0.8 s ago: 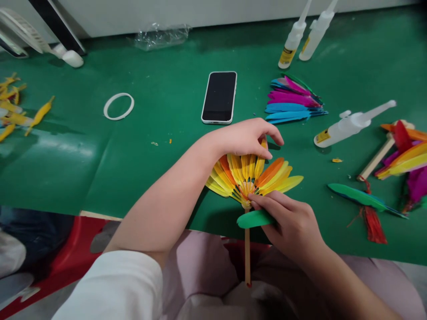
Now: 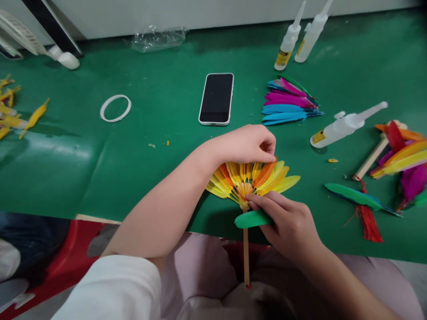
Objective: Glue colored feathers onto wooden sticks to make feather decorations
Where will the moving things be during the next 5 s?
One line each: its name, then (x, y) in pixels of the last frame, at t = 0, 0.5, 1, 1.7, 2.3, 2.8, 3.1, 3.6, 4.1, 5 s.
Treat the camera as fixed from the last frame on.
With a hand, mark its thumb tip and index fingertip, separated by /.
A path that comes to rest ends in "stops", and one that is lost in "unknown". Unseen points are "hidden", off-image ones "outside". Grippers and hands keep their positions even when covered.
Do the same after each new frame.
yellow and orange feather fan: (245, 188) (245, 189) (247, 187) (253, 205) (260, 222) (249, 226) (255, 206) (249, 210) (265, 215) (276, 227)
green feather: (252, 220) (254, 223) (266, 233) (369, 236) (409, 227) (405, 224) (384, 207) (398, 214) (388, 204) (349, 235)
left hand: (273, 160)/(267, 162) (270, 157)/(264, 159) (271, 155)/(264, 157) (231, 250)/(234, 268) (281, 294)/(273, 270) (277, 307)/(269, 281) (269, 287)/(254, 278) (271, 281)/(250, 283) (277, 285)/(256, 288) (299, 314)/(290, 277)
right hand: (258, 211)/(247, 199) (258, 212)/(246, 197) (260, 211)/(251, 200) (330, 221)/(328, 224) (362, 222)/(345, 212) (355, 223)/(341, 215) (351, 213)/(325, 182) (366, 223)/(325, 191) (355, 215)/(320, 185) (332, 246)/(285, 220)

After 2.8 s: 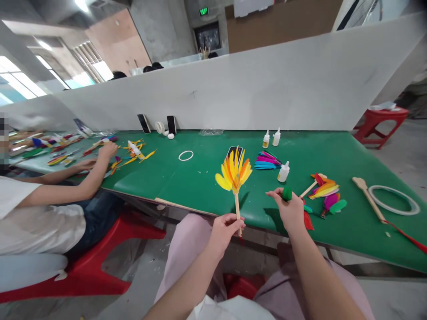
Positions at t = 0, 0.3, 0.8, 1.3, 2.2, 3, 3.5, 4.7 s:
green feather: (287, 193) (283, 190) (285, 190) (284, 188) (269, 195) (254, 204) stops
left hand: (244, 220)/(244, 220) (242, 214)/(238, 218) (244, 215)/(236, 222) (246, 218)/(238, 223) (250, 218)/(253, 220) (235, 190)/(229, 183) (242, 187)/(233, 182) (242, 188)/(234, 183)
right hand: (271, 191)/(273, 195) (270, 189)/(268, 184) (270, 188)/(269, 188) (270, 188)/(268, 186) (259, 192)/(252, 196) (242, 207)/(243, 211) stops

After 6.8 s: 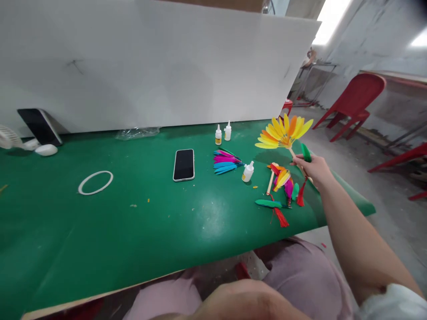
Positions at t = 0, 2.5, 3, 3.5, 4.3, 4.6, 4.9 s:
yellow and orange feather fan: (286, 140) (274, 151) stops
green feather: (306, 153) (282, 170) (287, 190) (259, 223) (269, 202) (275, 194) (263, 202)
wooden stick with red tassel: (271, 181) (269, 170) (278, 163) (240, 191) (219, 185) (216, 188) (221, 192)
right hand: (293, 159)/(293, 158) (274, 175)/(277, 167) (283, 179)/(284, 173) (256, 206)/(250, 201) (265, 202)/(264, 205) (264, 198)/(262, 196) (242, 210)/(236, 206)

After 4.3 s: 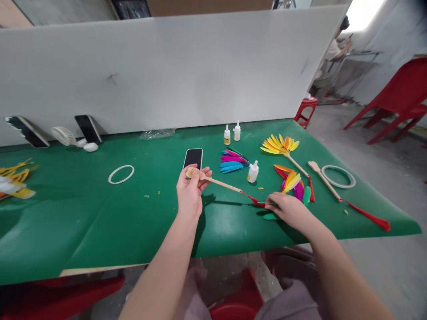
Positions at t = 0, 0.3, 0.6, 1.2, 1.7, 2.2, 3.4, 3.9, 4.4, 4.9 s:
green feather: (272, 204) (278, 196) (259, 202) (263, 203) (260, 207) (247, 219) hidden (235, 215) (234, 218) (234, 218)
wooden stick with red tassel: (217, 182) (213, 185) (217, 189) (218, 188) (212, 186) (211, 192) (219, 219) (226, 214) stops
left hand: (199, 168)/(196, 167) (190, 166)/(190, 165) (194, 171)/(196, 168) (194, 172)/(196, 170) (185, 168)/(186, 165) (195, 173)/(192, 166) (220, 183)/(221, 183) (228, 187)/(231, 183) stops
right hand: (267, 204)/(267, 207) (264, 199)/(264, 197) (235, 208)/(232, 204) (238, 203)/(239, 204) (238, 206)/(240, 210) (233, 218)/(232, 221) (234, 261)/(239, 268) (221, 222)/(224, 228) stops

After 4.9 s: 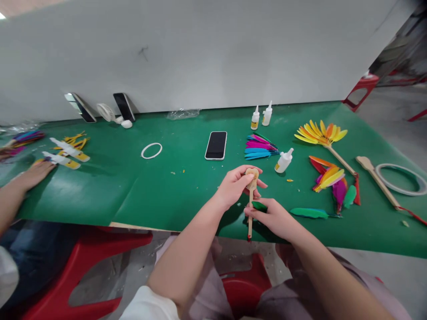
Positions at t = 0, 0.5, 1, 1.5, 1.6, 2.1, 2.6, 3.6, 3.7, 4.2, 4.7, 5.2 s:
green feather: (260, 206) (257, 207) (253, 202) (287, 194) (325, 183) (304, 192) (298, 191) (352, 172) (356, 170) (356, 171) (316, 180) (316, 180)
wooden stick with red tassel: (251, 202) (250, 202) (252, 206) (252, 205) (251, 205) (233, 224) stops
light green feather: (350, 196) (350, 196) (350, 196) (350, 196) (350, 196) (350, 196) (350, 196) (341, 189) (343, 186) (343, 186) hidden hidden
left hand: (255, 174)/(261, 173) (255, 174)/(260, 174) (258, 173)/(261, 171) (255, 173)/(254, 172) (254, 175)/(252, 173) (242, 175)/(242, 170) (271, 209)/(262, 184) (258, 200)/(261, 188) (261, 200)/(262, 188) (266, 204)/(261, 187) (261, 206)/(257, 188) (252, 203)/(253, 187)
right hand: (244, 209)/(247, 216) (244, 210)/(247, 217) (246, 208)/(250, 216) (278, 195)/(280, 202) (304, 184)/(302, 189) (301, 192)/(297, 196) (303, 192)/(297, 191) (339, 172)/(341, 187) (340, 171)/(347, 188) (347, 168)/(347, 179) (308, 159)/(311, 152) (267, 154)/(269, 142)

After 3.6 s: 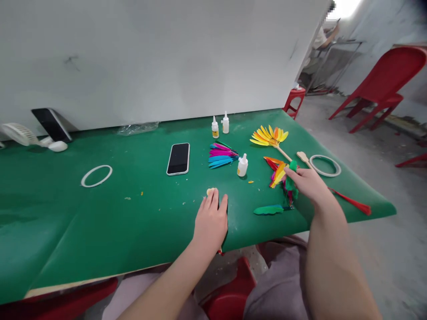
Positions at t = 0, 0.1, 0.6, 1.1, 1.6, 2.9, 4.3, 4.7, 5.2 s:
green feather: (293, 167) (295, 165) (295, 166) (270, 179) stops
left hand: (224, 209)/(226, 196) (227, 209)/(227, 195) (231, 212)/(226, 195) (226, 215)/(222, 197) (218, 214)/(218, 196) (214, 218)/(215, 200) stops
right hand: (283, 169)/(288, 181) (285, 168)/(292, 181) (289, 165)/(291, 173) (260, 162)/(262, 154) (229, 161)/(230, 150) (222, 153)/(231, 156) (225, 150)/(229, 152) (225, 152)/(229, 150) (230, 142)/(232, 141)

